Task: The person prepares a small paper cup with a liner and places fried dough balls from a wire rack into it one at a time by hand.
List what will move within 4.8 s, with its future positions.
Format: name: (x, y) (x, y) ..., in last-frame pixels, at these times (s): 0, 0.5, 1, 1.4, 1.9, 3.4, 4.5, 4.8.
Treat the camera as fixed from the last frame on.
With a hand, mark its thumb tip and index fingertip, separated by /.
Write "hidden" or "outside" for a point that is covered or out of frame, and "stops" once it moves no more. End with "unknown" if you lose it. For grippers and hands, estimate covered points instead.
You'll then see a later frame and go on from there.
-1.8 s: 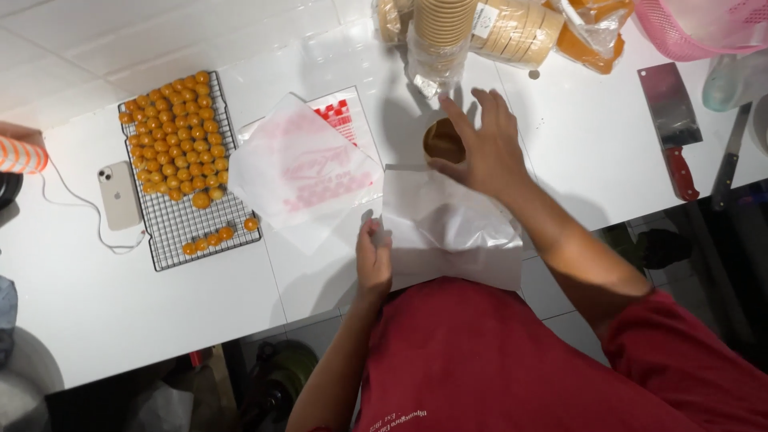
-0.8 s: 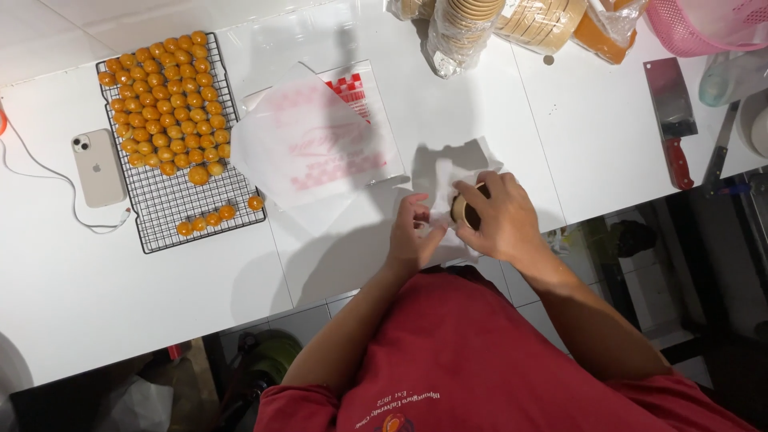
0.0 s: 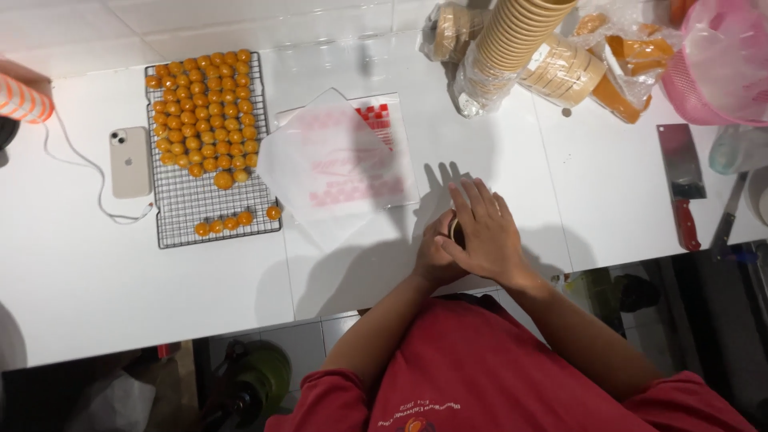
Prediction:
empty brown paper cup: (461, 230) (465, 223) (505, 190) (510, 181) (520, 192) stops
brown paper serving cup: (450, 243) (453, 241) (462, 234) (441, 233) (251, 305) (168, 296) (160, 298) (155, 295)
white paper liner: (454, 228) (452, 241) (466, 230) (448, 225) (251, 294) (170, 291) (163, 294) (158, 290)
left hand: (472, 232)/(457, 203) (482, 249)/(457, 209) (478, 252)/(450, 206) (462, 249)/(428, 210) (281, 303)/(214, 302) (166, 319)/(142, 278) (145, 293)/(138, 277) (139, 289)/(134, 275)
right hand: (435, 233)/(450, 183) (449, 251)/(456, 206) (500, 224)/(508, 161) (506, 205)/(512, 156) (418, 234)/(431, 186) (185, 176)/(181, 166) (224, 73)/(212, 46) (222, 65)/(214, 48)

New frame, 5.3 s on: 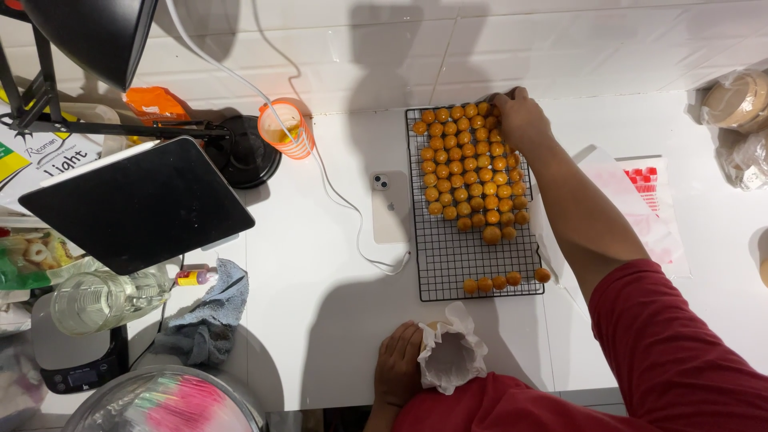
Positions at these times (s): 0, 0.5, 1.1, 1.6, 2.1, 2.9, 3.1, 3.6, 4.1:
brown paper serving cup: (449, 356) (450, 356) (449, 355) (453, 350) (448, 341) (455, 343) (457, 340) (457, 353) (453, 342)
white paper liner: (451, 352) (452, 353) (451, 351) (455, 344) (451, 325) (454, 329) (456, 327) (465, 348) (457, 339)
handful of fried dough balls: (496, 110) (498, 110) (510, 103) (500, 302) hidden hidden hidden (453, 350) (452, 336)
left hand: (425, 347)/(422, 331) (425, 347)/(423, 332) (425, 347)/(423, 331) (442, 368)/(426, 329) (440, 358)/(427, 340) (452, 357)/(434, 342) (451, 353)/(436, 336) (464, 357)/(437, 335) (462, 353)/(443, 326)
right hand: (507, 123)/(498, 100) (508, 120)/(499, 100) (510, 116)/(507, 107) (508, 305)/(488, 284) (456, 346)/(453, 341) (461, 342)/(459, 341) (467, 348)/(460, 342) (515, 321)/(515, 309) (515, 129)/(503, 108)

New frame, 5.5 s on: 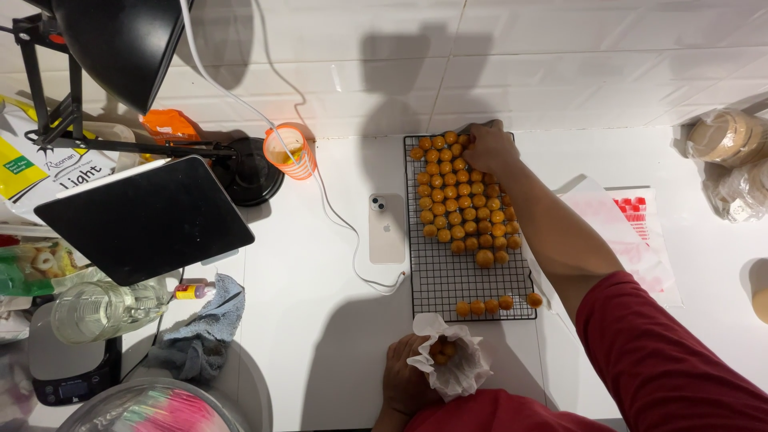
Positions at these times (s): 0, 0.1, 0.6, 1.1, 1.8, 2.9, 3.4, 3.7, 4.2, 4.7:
handful of fried dough balls: (466, 140) (469, 140) (488, 163) (450, 372) (446, 365) (437, 353) stops
handful of fried dough balls: hidden hidden hidden hidden hidden (491, 168) (494, 167) (496, 164) (502, 159) (474, 341)
left hand: (439, 361)/(431, 340) (440, 362)/(431, 340) (443, 366)/(431, 338) (450, 372)/(434, 348) (450, 377)/(430, 351) (446, 363)/(422, 336) (442, 360)/(421, 336) (444, 362)/(421, 336) stops
right hand: (468, 153)/(472, 141) (471, 151)/(473, 144) (477, 176)/(483, 170) (445, 387)/(444, 361) (472, 369)/(459, 358) (496, 166)/(483, 158) (496, 169)/(489, 163) (501, 165)/(492, 160) (505, 161)/(503, 158) (481, 346)/(472, 329)

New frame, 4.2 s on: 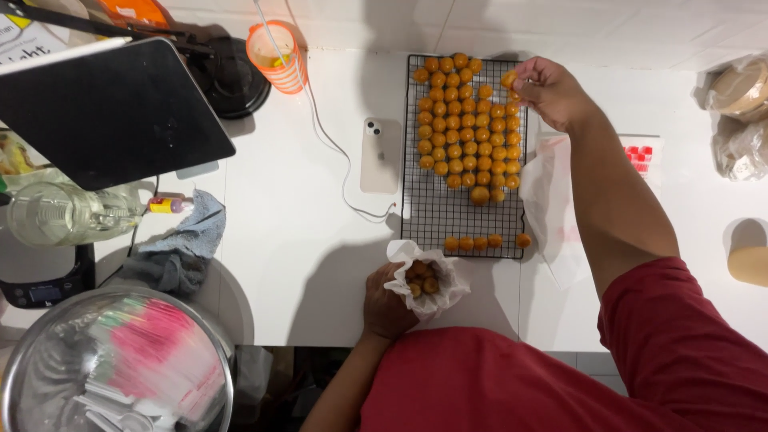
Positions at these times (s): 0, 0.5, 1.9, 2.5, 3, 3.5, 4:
brown paper serving cup: (421, 282) (419, 285) (423, 301) (421, 283) stops
white paper liner: (426, 280) (423, 281) (431, 297) (426, 280) stops
handful of fried dough balls: (511, 83) (457, 271) (426, 295) (424, 278) stops
handful of fried dough balls: hidden hidden hidden hidden (456, 61) (451, 77) (450, 76)
left hand: (426, 292)/(404, 265) (425, 295)/(407, 261) (425, 305)/(399, 287) (422, 296)/(404, 265) stops
right hand: (514, 85)/(512, 81) (464, 275)/(456, 259) (495, 282)/(496, 273) (497, 86)/(472, 51) (466, 74)/(454, 52) (458, 78)/(454, 48) (455, 79)/(457, 53)

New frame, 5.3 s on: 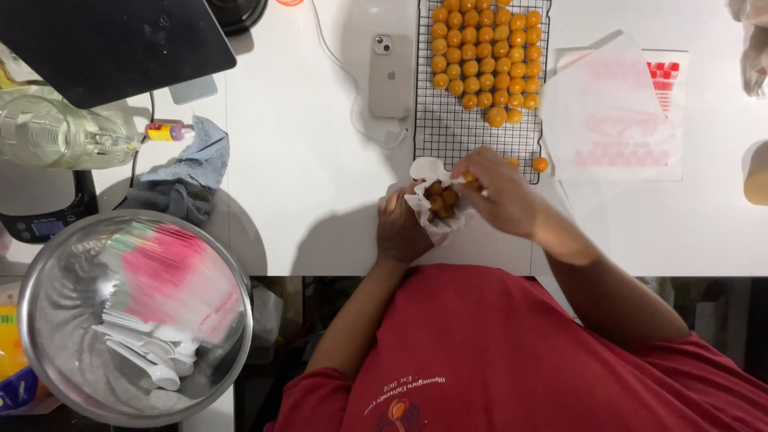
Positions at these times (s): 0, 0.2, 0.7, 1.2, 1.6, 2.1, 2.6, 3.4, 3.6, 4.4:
brown paper serving cup: (438, 204) (434, 212) (439, 213) (439, 216) (438, 221) (428, 218) (429, 211) (430, 211) (431, 212) (435, 208)
white paper liner: (437, 199) (435, 200) (439, 204) (445, 209) (449, 215) (436, 213) (436, 207) (439, 206) (439, 206) (434, 203)
handful of fried dough balls: (472, 181) (461, 194) (437, 223) (441, 214) (441, 217) (429, 214) (430, 209) (432, 209) (432, 209) hidden
handful of fried dough balls: hidden hidden hidden outside outside outside outside outside outside (457, 191)
left hand: (434, 217)/(421, 183) (432, 214)/(421, 191) (437, 228)/(419, 194) (449, 230)/(417, 187) (446, 228)/(414, 200) (431, 217)/(411, 194) (438, 209)/(419, 190) (442, 212)/(414, 186) (440, 213)/(414, 190) (441, 215)/(417, 192)
right hand: (461, 185)/(455, 174) (431, 216)/(429, 204) (441, 222)/(432, 206) (479, 208)/(466, 198) (512, 204)/(506, 192) (499, 20)/outside outside (429, 0)/outside outside (451, 214)/(452, 194)

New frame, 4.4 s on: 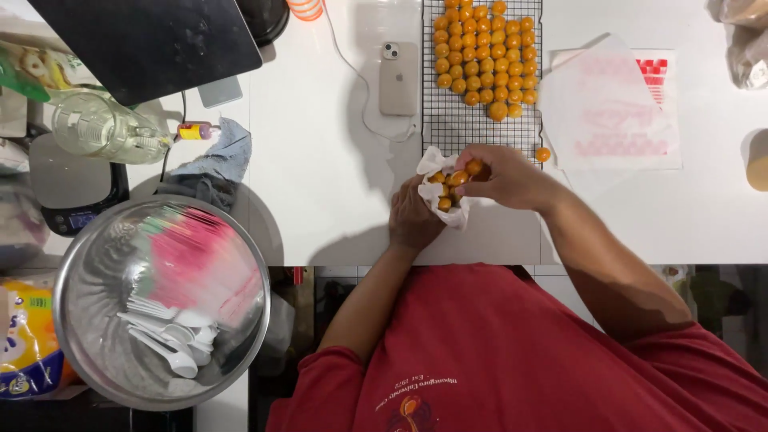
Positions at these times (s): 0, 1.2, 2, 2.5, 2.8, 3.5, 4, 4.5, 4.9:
brown paper serving cup: (445, 193) (448, 199) (529, 215) (571, 201) (589, 201) (764, 192) outside stops
white paper liner: (444, 188) (461, 197) (532, 216) (565, 204) (587, 205) (761, 192) outside stops
handful of fried dough balls: (466, 173) (449, 189) hidden hidden hidden hidden hidden hidden hidden
plastic-wrapped sleeve of paper lids: (758, 14) (758, 14) (758, 14) (758, 14) (758, 14) (727, 45) outside outside outside
left hand: (451, 202)/(428, 178) (468, 221)/(428, 158) (538, 221)/(539, 198) (576, 214)/(576, 179) (594, 205)/(596, 175) (763, 226)/outside outside outside outside
right hand: (460, 190)/(460, 173) (497, 197)/(505, 176) (571, 229)/(570, 210) outside outside outside outside outside outside

